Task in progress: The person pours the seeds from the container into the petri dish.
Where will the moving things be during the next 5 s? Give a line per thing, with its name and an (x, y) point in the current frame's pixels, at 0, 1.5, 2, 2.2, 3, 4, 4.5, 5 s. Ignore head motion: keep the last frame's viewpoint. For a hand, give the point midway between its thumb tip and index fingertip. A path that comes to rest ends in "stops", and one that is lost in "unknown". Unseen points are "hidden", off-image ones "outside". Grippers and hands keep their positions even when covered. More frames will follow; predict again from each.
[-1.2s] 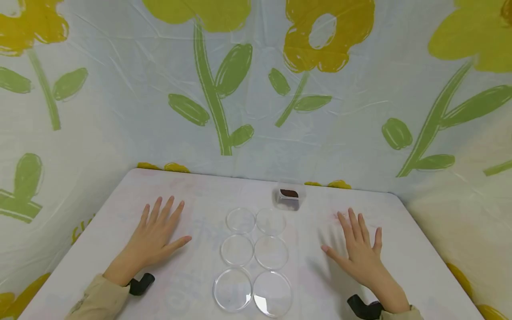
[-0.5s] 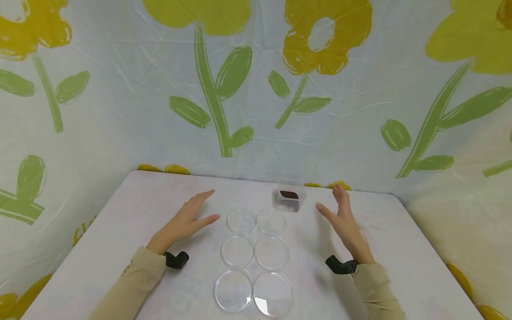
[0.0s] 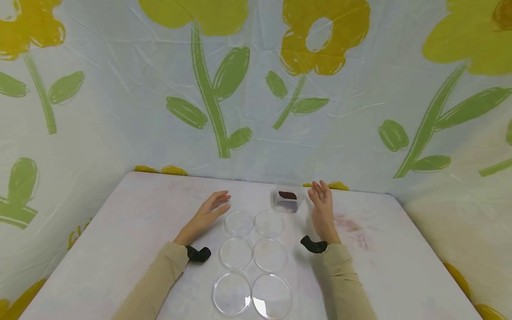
clear plastic seed container: (287, 198) (288, 195) (288, 194) (287, 193) (280, 190) (265, 197) (259, 199) (257, 200)
left hand: (236, 200) (242, 215) stops
right hand: (324, 186) (301, 193) (300, 194) (299, 192) (291, 190) (277, 196) (272, 198) (269, 199)

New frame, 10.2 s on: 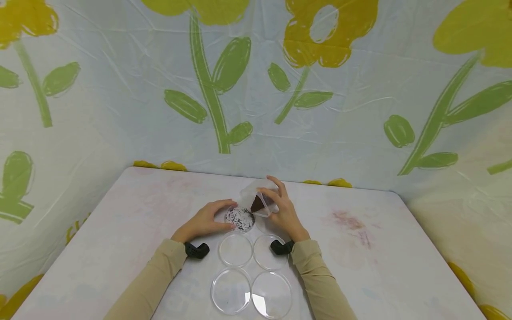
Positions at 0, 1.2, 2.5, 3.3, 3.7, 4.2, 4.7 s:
clear plastic seed container: (257, 200) (257, 200) (257, 199) (257, 199) (262, 197) (283, 189) (297, 194)
right hand: (275, 199) (275, 198) (274, 198) (274, 198) (276, 195) (295, 188) (308, 192)

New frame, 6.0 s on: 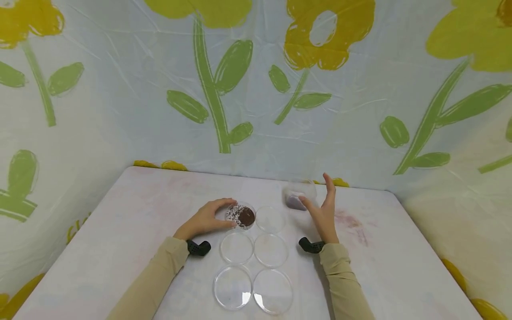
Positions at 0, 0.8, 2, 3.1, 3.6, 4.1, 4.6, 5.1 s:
clear petri dish lid: (270, 219) (270, 219) (270, 219) (271, 216) (269, 210) (255, 207) (244, 209) (237, 210)
right hand: (322, 186) (280, 203) (280, 219) (279, 208) (270, 203) (256, 202) (247, 207) (241, 213)

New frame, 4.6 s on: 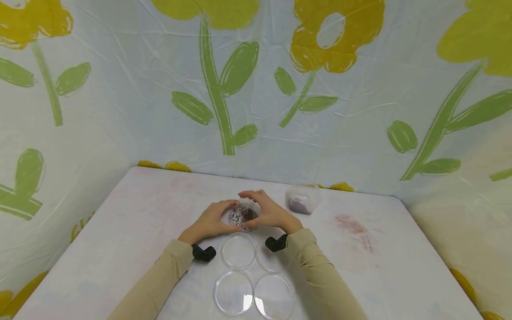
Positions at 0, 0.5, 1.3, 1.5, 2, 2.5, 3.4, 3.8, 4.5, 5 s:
left hand: (248, 215) (246, 215) (247, 216) (247, 217) (234, 226) (233, 248) (240, 246) stops
right hand: (250, 210) (244, 215) (246, 214) (248, 214) (266, 194) (309, 178) (331, 192) (323, 195) (320, 196) (317, 192)

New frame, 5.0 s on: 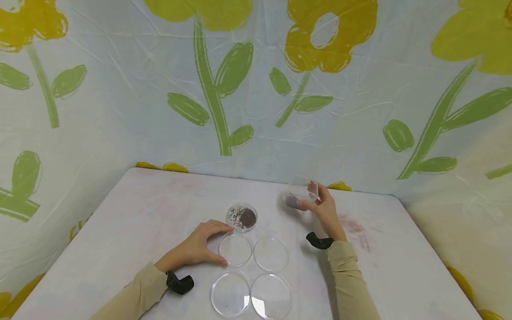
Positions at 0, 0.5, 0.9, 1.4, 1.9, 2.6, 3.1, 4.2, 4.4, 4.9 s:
clear plastic seed container: (302, 194) (298, 187) (284, 192) (268, 205) (258, 216) (255, 223) (252, 225) stops
right hand: (314, 192) (310, 187) (296, 193) (280, 204) (270, 212) (268, 220) (263, 222) stops

